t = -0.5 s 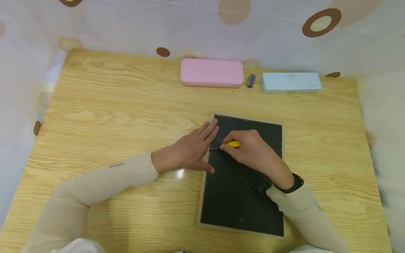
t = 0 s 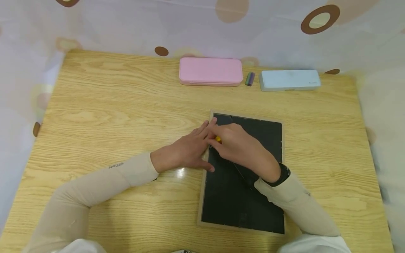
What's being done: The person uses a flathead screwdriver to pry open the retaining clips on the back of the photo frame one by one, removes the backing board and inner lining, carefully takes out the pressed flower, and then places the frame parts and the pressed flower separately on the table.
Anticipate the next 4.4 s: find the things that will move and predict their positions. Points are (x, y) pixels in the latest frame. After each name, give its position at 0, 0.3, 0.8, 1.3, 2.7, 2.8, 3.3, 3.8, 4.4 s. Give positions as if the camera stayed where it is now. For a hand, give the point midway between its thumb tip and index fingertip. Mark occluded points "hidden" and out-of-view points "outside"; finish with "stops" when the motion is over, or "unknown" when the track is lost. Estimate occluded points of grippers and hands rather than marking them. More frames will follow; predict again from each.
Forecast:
yellow-handled flathead screwdriver: (218, 140) (216, 140) (213, 141) (224, 141) (251, 145) (251, 145) (257, 145) stops
left hand: (222, 148) (221, 148) (222, 149) (221, 147) (218, 141) (219, 140) (220, 138) (215, 140) (210, 146)
right hand: (213, 141) (208, 138) (208, 138) (219, 141) (247, 143) (248, 143) (254, 143) (256, 142) (257, 142)

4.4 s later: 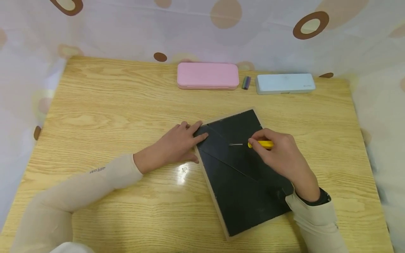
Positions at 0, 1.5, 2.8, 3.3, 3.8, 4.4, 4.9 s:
yellow-handled flathead screwdriver: (256, 144) (244, 150) (239, 153) (236, 155) (233, 155) (228, 148) (224, 142)
wooden photo frame with glass: (244, 171) (265, 172) hidden hidden (262, 169) stops
black backing board with stand: (244, 170) (266, 171) hidden hidden (263, 168) stops
left hand: (208, 148) (214, 164) unknown
right hand: (254, 143) (242, 150) (237, 153) (236, 155) (234, 156) (227, 147) (221, 142)

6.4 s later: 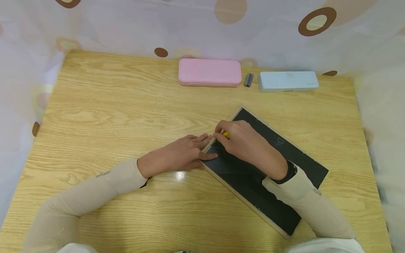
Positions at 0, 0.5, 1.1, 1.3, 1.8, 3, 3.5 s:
yellow-handled flathead screwdriver: (225, 134) (244, 130) (272, 108) (279, 101) (269, 99) stops
right hand: (220, 136) (240, 130) (272, 108) (280, 103) (274, 103) unknown

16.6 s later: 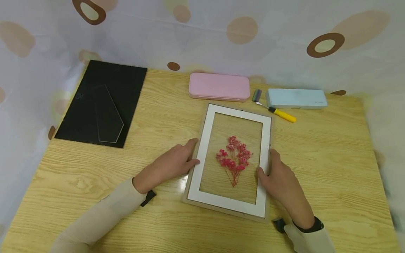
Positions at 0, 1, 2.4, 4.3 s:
white rectangular mat lining: (232, 157) (233, 155) (273, 153) (339, 159)
left hand: (203, 150) (208, 164) (203, 181) unknown
right hand: (267, 157) (267, 157) (306, 158) (368, 164)

